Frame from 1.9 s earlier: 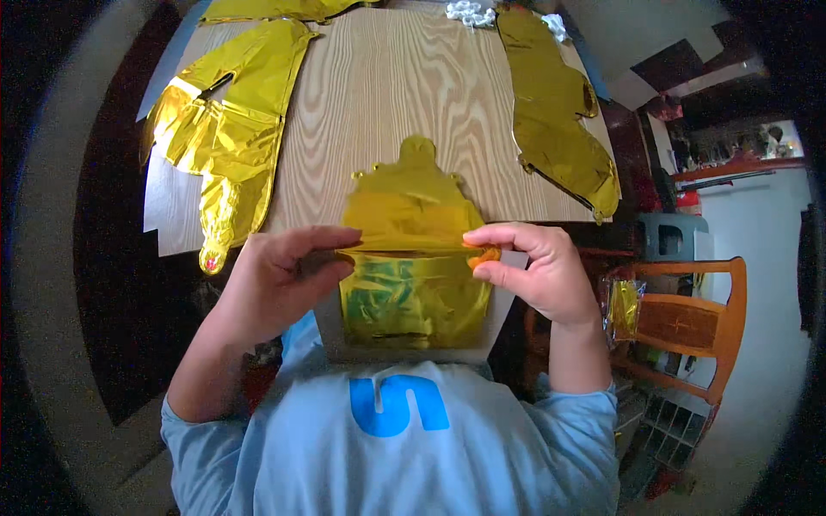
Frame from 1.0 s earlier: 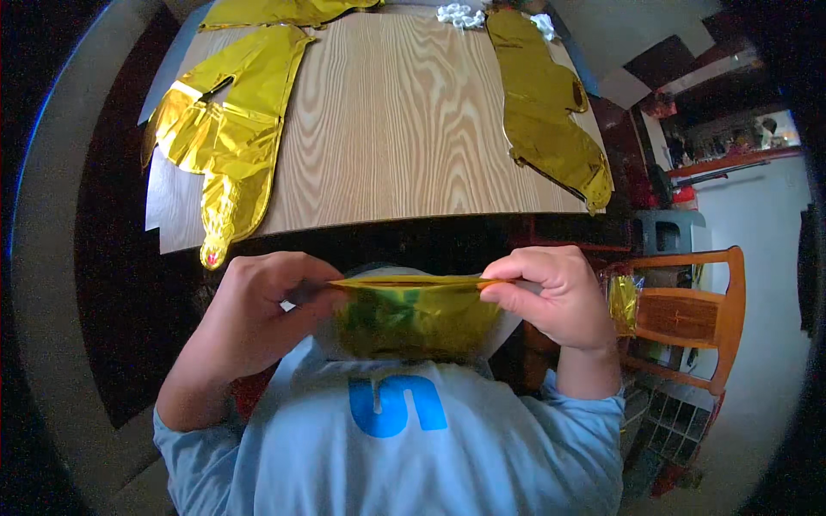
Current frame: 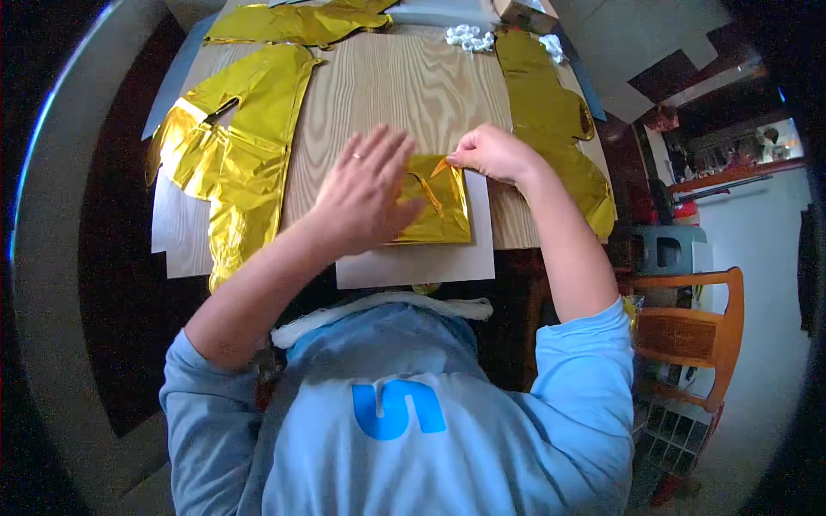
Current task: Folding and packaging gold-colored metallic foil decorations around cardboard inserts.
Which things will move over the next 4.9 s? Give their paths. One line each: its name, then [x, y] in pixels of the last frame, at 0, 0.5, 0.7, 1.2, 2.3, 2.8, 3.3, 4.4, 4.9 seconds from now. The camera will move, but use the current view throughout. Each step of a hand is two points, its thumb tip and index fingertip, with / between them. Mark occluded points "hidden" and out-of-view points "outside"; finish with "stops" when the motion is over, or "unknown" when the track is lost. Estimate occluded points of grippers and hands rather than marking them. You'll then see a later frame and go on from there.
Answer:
folded gold foil balloon: [416, 201] [408, 204] [408, 206] [384, 187] [427, 205] [421, 203] [406, 196] stops
left hand: [412, 200]/[399, 149] [418, 224]/[404, 160] [411, 229]/[400, 164] [458, 223]/[421, 159] [420, 200]/[405, 151] [437, 220]/[413, 157] [423, 215]/[412, 156] [423, 226]/[378, 165] [430, 218]/[391, 161]
right hand: [447, 162]/[460, 167] [405, 194]/[421, 149] [406, 209]/[420, 156] [407, 212]/[417, 157] [490, 263]/[480, 270] [476, 253]/[462, 257] [400, 186]/[417, 145] [398, 211]/[420, 152] [400, 206]/[420, 151]

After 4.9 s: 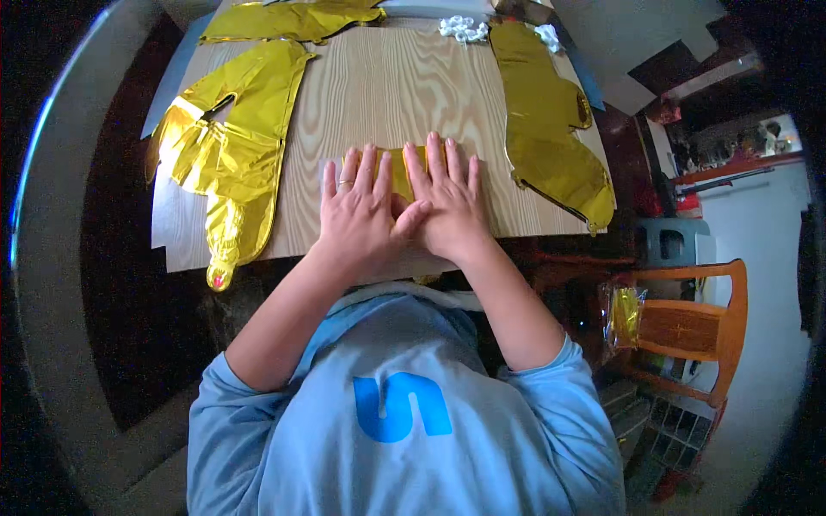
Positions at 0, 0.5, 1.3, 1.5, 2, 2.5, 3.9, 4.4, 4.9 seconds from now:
folded gold foil balloon: [400, 191] [407, 193] [408, 193] [404, 193] [406, 197] [392, 193] [385, 181] stops
grey cardboard insert: [407, 255] [407, 255] [429, 256] [490, 279] [482, 71] [379, 178] stops
left hand: [425, 208]/[385, 152] [423, 211]/[385, 154] [423, 212]/[387, 153] [420, 213]/[386, 154] [421, 212]/[387, 152] [405, 205]/[369, 150] [399, 189]/[357, 138] [399, 190]/[357, 140] [401, 186]/[368, 134]
right hand: [395, 197]/[414, 142] [487, 254]/[487, 259] [496, 269]/[482, 265] [562, 293]/[551, 289] [520, 127]/[517, 126] [473, 145]/[479, 146] [419, 123]/[421, 122] [431, 133]/[431, 127] [437, 153]/[427, 143]

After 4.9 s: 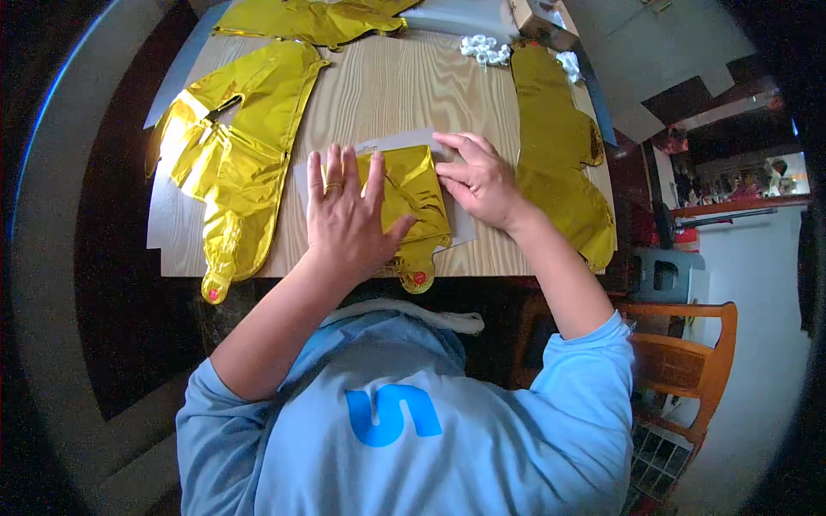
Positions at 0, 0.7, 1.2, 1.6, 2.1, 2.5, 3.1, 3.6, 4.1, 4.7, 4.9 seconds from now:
folded gold foil balloon: [390, 204] [386, 203] [386, 204] [392, 205] [394, 207] [371, 198] [369, 212] [390, 218] [411, 208] [415, 205] [405, 207]
left hand: [405, 213]/[376, 156] [424, 210]/[416, 155] [425, 212]/[423, 159] [413, 212]/[406, 168] [390, 209]/[382, 162] [408, 233]/[392, 169] [376, 221]/[339, 166] [353, 196]/[359, 155] [423, 221]/[405, 165] [412, 228]/[404, 170] [383, 235]/[385, 171]
right hand: [445, 180]/[436, 169] [450, 183]/[435, 169] [440, 167]/[426, 150] [433, 179]/[422, 146] [403, 175]/[408, 129] [397, 196]/[402, 141] [377, 197]/[391, 140] [411, 209]/[441, 159] [420, 200]/[445, 153] [422, 206]/[459, 157] [420, 206]/[459, 157]

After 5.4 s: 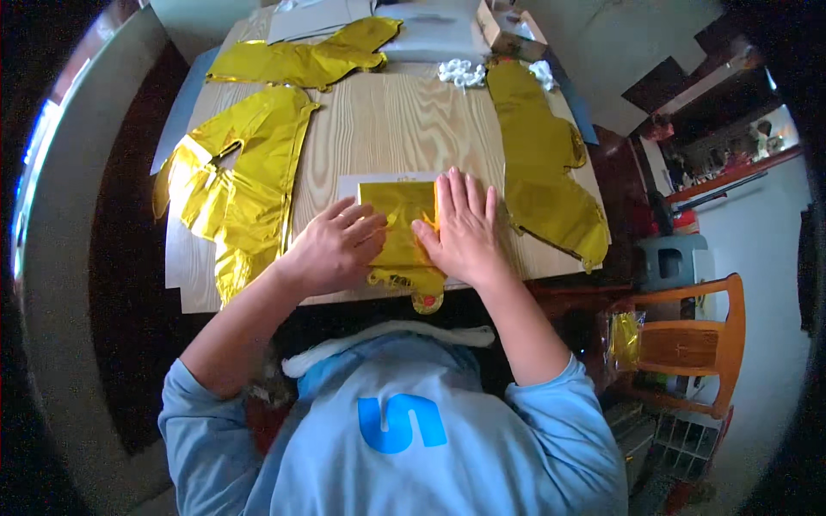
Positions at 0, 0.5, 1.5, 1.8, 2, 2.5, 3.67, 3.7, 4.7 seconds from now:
folded gold foil balloon: [403, 230] [413, 237] [413, 228] [411, 226] [413, 229] [414, 211] [411, 229] stops
small white ribbon coil: hidden hidden [447, 293] [426, 246] [413, 219] [413, 219] hidden hidden hidden
left hand: [367, 263]/[382, 237] [366, 267]/[380, 230] [353, 226]/[372, 211] [352, 214]/[369, 203] [357, 214]/[371, 201] [363, 207]/[375, 198] [410, 253]/[395, 197] [410, 253]/[395, 196] [421, 248]/[395, 191]
right hand: [420, 220]/[449, 174] [468, 99]/[470, 98] [460, 289]/[465, 285] [438, 287]/[439, 254] [444, 294]/[435, 268] [437, 220]/[444, 206] [422, 226]/[435, 176] [422, 226]/[435, 176] [421, 231]/[439, 183]

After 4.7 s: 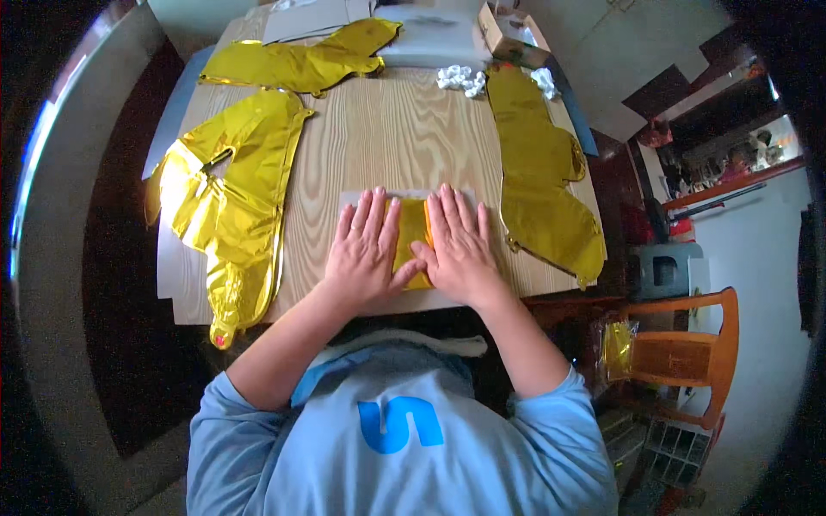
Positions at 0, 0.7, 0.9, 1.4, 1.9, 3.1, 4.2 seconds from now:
folded gold foil balloon: [410, 243] [419, 265] [419, 265] [419, 265] [419, 265] [419, 265] [432, 296]
grey cardboard insert: [410, 249] [410, 249] [410, 249] [410, 249] [410, 249] [410, 249] [432, 309]
clear plastic bag with printed warning: hidden hidden hidden [434, 41] [408, 110] [390, 186] [392, 219]
left hand: [418, 261]/[393, 203] [421, 266]/[390, 205] [428, 274]/[401, 216] [426, 278]/[403, 227] [398, 241]/[398, 179] [363, 207]/[372, 193] [383, 242]/[386, 235]
right hand: [418, 243]/[437, 194] [446, 130]/[450, 119] [452, 34]/[460, 39] [455, 33]/[464, 37] [411, 87]/[422, 87] [504, 307]/[510, 301] [464, 321]/[459, 295]

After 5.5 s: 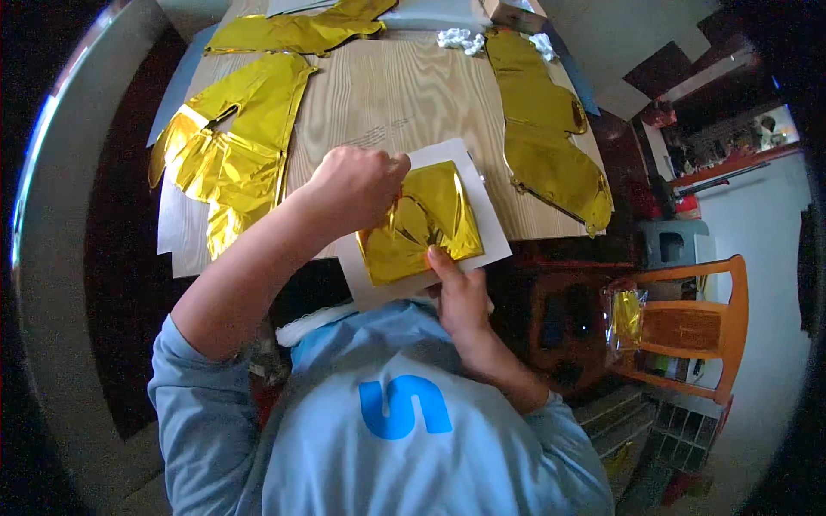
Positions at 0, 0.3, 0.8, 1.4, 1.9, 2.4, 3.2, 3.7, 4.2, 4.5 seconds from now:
folded gold foil balloon: [421, 223] [418, 224] [395, 223] [386, 319] [387, 328] [389, 265] [404, 248] [405, 244] [407, 229] [405, 233]
grey cardboard insert: [422, 226] [419, 225] [394, 225] [383, 310] [383, 312] [379, 254] [397, 239] [402, 230] [403, 220] [401, 220]
clear plastic bag with printed warning: [394, 161] [407, 163] [390, 182] [385, 272] [380, 306] [375, 247] [392, 236] [398, 228] [401, 217] [400, 217]
left hand: [393, 195]/[387, 179] [386, 219]/[391, 202] [345, 210]/[359, 198] [312, 259]/[341, 265] [301, 339]/[314, 316] [355, 325]/[291, 243] [363, 304]/[325, 240] [355, 297]/[334, 236] [360, 291]/[323, 232] [361, 294]/[336, 232]
right hand: [433, 249]/[438, 229] [431, 249]/[426, 242] [418, 259]/[411, 247] [470, 246]/[452, 243] [461, 303]/[442, 305] [446, 302]/[451, 254] [459, 285]/[455, 268] [450, 277]/[449, 281] [451, 270]/[449, 276] [455, 267]/[452, 273]

